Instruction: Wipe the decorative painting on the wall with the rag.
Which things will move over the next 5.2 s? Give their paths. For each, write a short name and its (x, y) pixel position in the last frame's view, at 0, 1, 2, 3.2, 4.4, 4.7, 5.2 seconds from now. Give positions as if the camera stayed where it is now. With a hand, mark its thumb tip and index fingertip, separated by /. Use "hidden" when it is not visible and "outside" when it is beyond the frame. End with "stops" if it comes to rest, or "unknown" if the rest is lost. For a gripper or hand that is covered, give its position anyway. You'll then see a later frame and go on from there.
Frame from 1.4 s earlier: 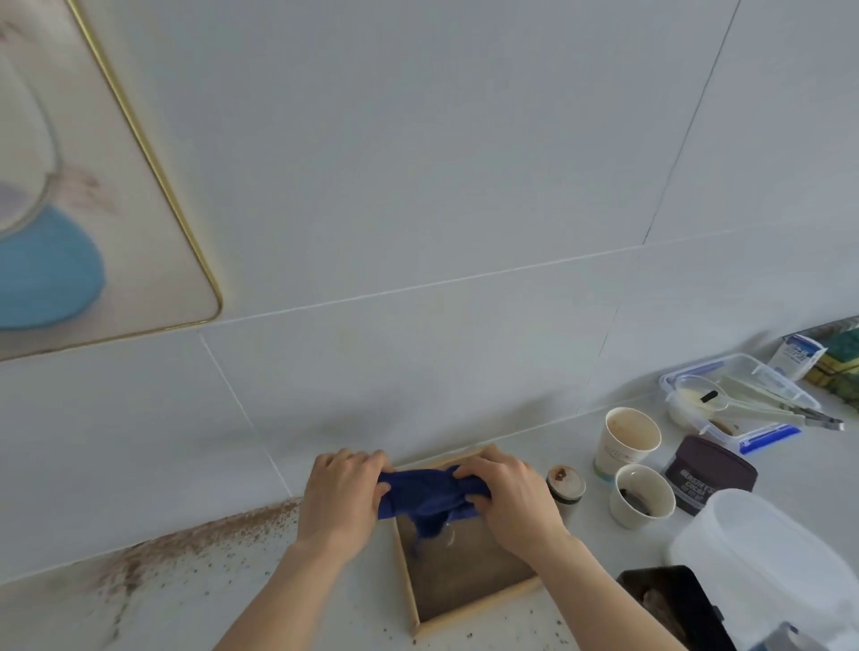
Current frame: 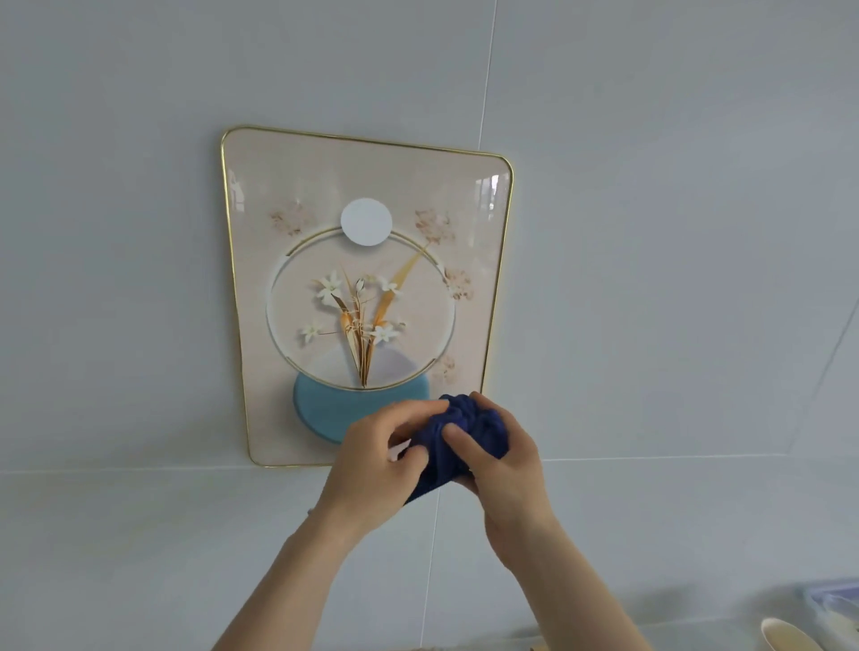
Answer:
dark blue rag: (454, 436) (457, 345) (446, 292) (459, 285) (437, 221) (457, 244) (438, 234)
left hand: (420, 439)/(447, 404) (387, 347)/(391, 298) (417, 342)/(394, 269) (419, 340)/(395, 267) (423, 340)/(383, 252) stops
right hand: (447, 432)/(464, 399) (472, 351)/(459, 332) (456, 297)/(453, 254) (473, 282)/(465, 257) (451, 223)/(437, 196) (469, 241)/(456, 220) (453, 236)/(441, 209)

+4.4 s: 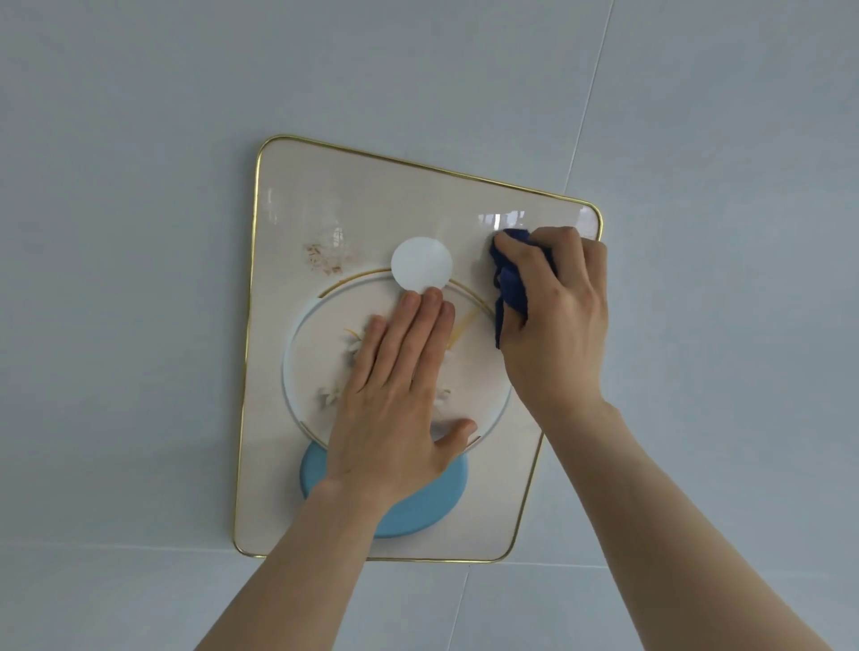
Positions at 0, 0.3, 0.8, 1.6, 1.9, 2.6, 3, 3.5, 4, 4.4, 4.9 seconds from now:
dark blue rag: (515, 275) (537, 306) (515, 291) (385, 264) (309, 264) (326, 348) (316, 304) (366, 324) (381, 369) (401, 428) (486, 553)
left hand: (470, 414)/(436, 304) (470, 418)/(436, 303) (470, 417)/(435, 302) (367, 364)/(266, 236) (353, 374)/(246, 245) (346, 363)/(242, 245) (345, 365)/(244, 248) (348, 374)/(242, 244) (345, 383)/(242, 243) (305, 372)/(273, 400) (463, 558)/(465, 466)
right hand: (524, 277)/(510, 244) (542, 301)/(529, 273) (523, 292)/(513, 258) (383, 263)/(371, 209) (341, 278)/(299, 228) (342, 343)/(308, 309) (333, 306)/(289, 269) (393, 332)/(359, 288) (398, 379)/(372, 341) (388, 394)/(374, 353) (482, 503)/(499, 478)

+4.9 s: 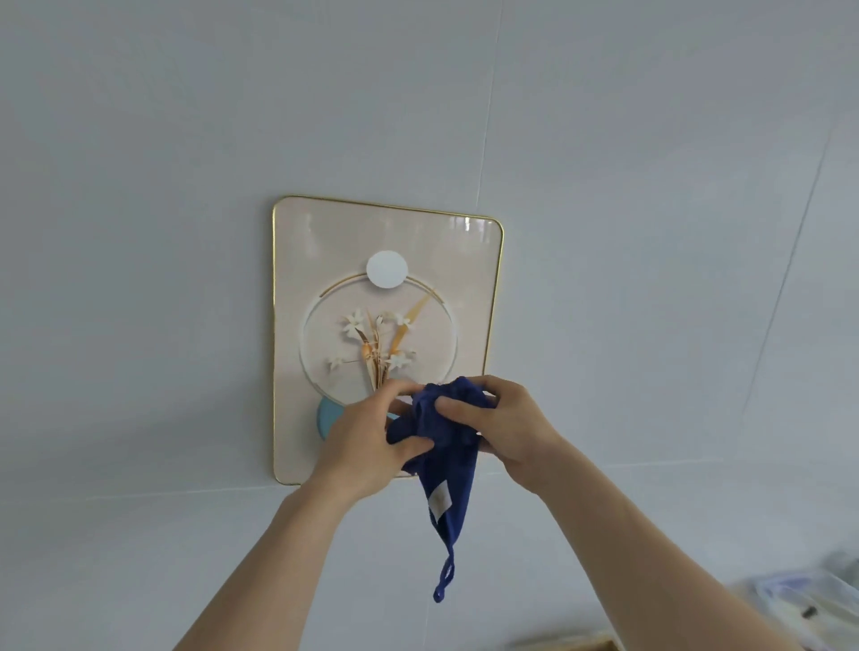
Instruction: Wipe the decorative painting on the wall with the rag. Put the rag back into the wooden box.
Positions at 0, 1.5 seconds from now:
dark blue rag: (444, 436) outside
left hand: (431, 440)/(427, 389) outside
right hand: (439, 407)/(449, 395) outside

